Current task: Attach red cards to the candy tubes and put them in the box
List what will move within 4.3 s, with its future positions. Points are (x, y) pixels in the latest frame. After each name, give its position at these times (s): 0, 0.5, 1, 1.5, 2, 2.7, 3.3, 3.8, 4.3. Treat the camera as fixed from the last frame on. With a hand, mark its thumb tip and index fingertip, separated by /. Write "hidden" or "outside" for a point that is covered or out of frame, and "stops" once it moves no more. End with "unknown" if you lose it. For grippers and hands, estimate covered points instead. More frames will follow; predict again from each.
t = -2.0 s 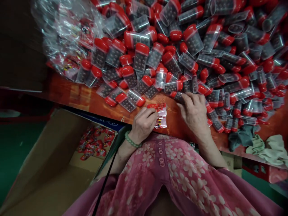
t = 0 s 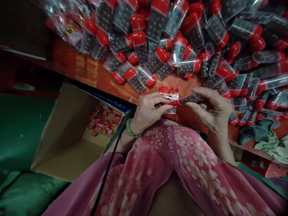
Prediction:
clear candy tube with red cap: (190, 99) (183, 100) (188, 103) (180, 103) (179, 102) (175, 93) (172, 93) (168, 91) (168, 88)
red printed card sleeve: (166, 104) (167, 108) (168, 109) (165, 110) (164, 108) (159, 94) (155, 82) (151, 78) (156, 74)
left hand: (174, 106)/(172, 105) (174, 112)/(173, 111) (175, 113)/(173, 110) (173, 115)/(174, 111) (175, 111)/(175, 111) (167, 100)/(170, 91) (166, 91)/(168, 90) (164, 82)/(169, 86) (166, 87)/(173, 86)
right hand: (185, 105)/(188, 91) (179, 105)/(176, 95) (185, 106)/(185, 93) (176, 108)/(177, 98) (177, 107)/(182, 101) (181, 94)/(182, 90) (172, 99)/(172, 96) (169, 99)/(167, 97) (169, 96)/(165, 101)

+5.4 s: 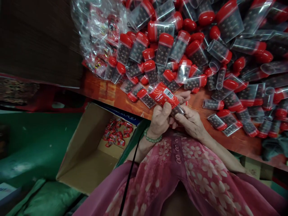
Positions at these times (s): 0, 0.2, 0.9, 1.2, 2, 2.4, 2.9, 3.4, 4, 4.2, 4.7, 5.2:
clear candy tube with red cap: (173, 105) (174, 106) (110, 132) hidden hidden hidden hidden hidden hidden hidden hidden hidden
red printed card sleeve: (164, 97) (169, 102) (104, 132) hidden hidden hidden hidden hidden hidden hidden hidden hidden
clear candy tube with red cap: hidden hidden hidden hidden hidden hidden (213, 108) (202, 113) (199, 106) (200, 105) (203, 107) (192, 112)
red printed card sleeve: hidden hidden hidden hidden (178, 109) (178, 109) (177, 113) (176, 116) (175, 108) (176, 108) (177, 110) (175, 114)
left hand: (169, 102)/(182, 105) (176, 108)/(188, 112) (130, 129)/(136, 122) unknown
right hand: (175, 115)/(174, 120) (172, 119)/(176, 124) (171, 131)/(173, 124) (182, 121)/(180, 113) (203, 112)/(199, 102) (208, 105)/(201, 99) (222, 114)/(228, 98) (211, 117)/(213, 106) (207, 110)/(211, 100) (207, 109)/(211, 99) (211, 111)/(220, 99) (203, 115)/(200, 107)

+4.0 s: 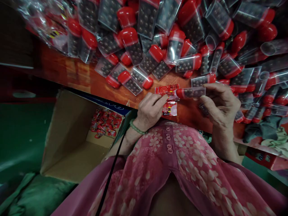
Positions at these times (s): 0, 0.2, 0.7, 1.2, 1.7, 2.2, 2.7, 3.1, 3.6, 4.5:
clear candy tube with red cap: (191, 93) (192, 92) (195, 94) (183, 100) (181, 99) (179, 103) (174, 110) (174, 108) (167, 96) (162, 91)
red printed card sleeve: (166, 96) (166, 95) (166, 97) (164, 102) (163, 104) (164, 108) (161, 116) (159, 114) (147, 86) (144, 77)
left hand: (163, 100)/(168, 97) (164, 100)/(168, 96) (167, 101)/(165, 100) (167, 103)/(163, 101) (171, 106)/(169, 101) (177, 107)/(175, 106) (172, 116)/(171, 118) (167, 109)/(170, 106) (159, 94)/(158, 96) (162, 83)/(168, 83)
right hand: (199, 98)/(204, 86) (199, 97)/(204, 84) (203, 99)/(215, 83) (195, 103)/(192, 93) (190, 99)/(186, 87) (188, 101)/(184, 90) (181, 108)/(177, 98) (182, 107)/(181, 97) (173, 101)/(174, 88) (161, 100)/(165, 94)

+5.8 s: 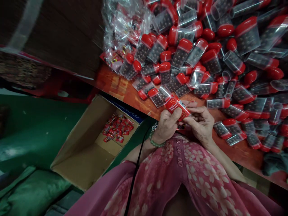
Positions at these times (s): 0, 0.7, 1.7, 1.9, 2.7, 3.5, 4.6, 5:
red printed card sleeve: hidden (183, 109) (189, 103) (187, 103) (182, 107) (184, 107) (186, 107) (183, 127)
right hand: (183, 118)/(188, 113) (186, 129)/(187, 114) (191, 118)/(189, 110) (191, 108)/(191, 100) (187, 112)/(182, 110) (188, 111)/(187, 112) (189, 110)/(186, 112) (192, 130)/(190, 130)

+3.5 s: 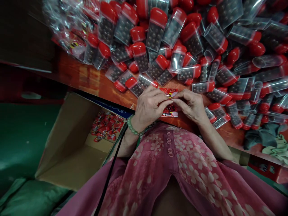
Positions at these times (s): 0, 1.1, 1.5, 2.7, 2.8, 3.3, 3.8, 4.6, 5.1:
clear candy tube with red cap: (210, 115) (210, 115) (210, 115) (208, 114) (212, 115) (202, 125) (192, 126) (194, 125) (194, 124)
red printed card sleeve: (167, 96) (168, 96) (168, 118) (189, 122) (186, 124) (176, 125) (172, 129) (175, 131) (176, 131)
left hand: (172, 101)/(169, 100) (168, 99)/(169, 101) (172, 117)/(171, 118) (197, 128)/(185, 123) (194, 129)/(183, 124) (182, 129)/(176, 126) (180, 130)/(175, 129) (182, 130)/(177, 132) (184, 130)/(178, 133)
right hand: (172, 100)/(171, 101) (170, 99)/(168, 102) (175, 120)/(174, 120) (203, 117)/(203, 114) (205, 118)/(208, 114) (204, 127)/(211, 116) (194, 127)/(198, 119) (196, 123)/(199, 117) (194, 122)/(197, 116)

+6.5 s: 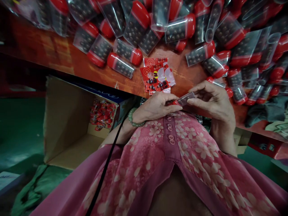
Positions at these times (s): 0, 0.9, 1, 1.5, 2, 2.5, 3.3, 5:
clear candy tube with red cap: (184, 100) (175, 83) (166, 83) (165, 78) (161, 78) (160, 76) (155, 73) hidden
red printed card sleeve: (168, 105) (154, 73) (148, 65) (149, 60) (146, 58) (142, 56) (143, 57) hidden
left hand: (181, 107)/(177, 109) (167, 89)/(170, 80) (161, 77)/(168, 74) (161, 76)/(164, 75) (155, 69)/(169, 73) (152, 66)/(164, 66) (150, 68)/(163, 75) unknown
right hand: (184, 101)/(189, 96) (180, 84)/(181, 79) (167, 90)/(167, 87) (161, 88)/(163, 85) (155, 86)/(157, 85) (153, 86)/(157, 82) (153, 82)/(154, 85) (165, 97)/(163, 81)

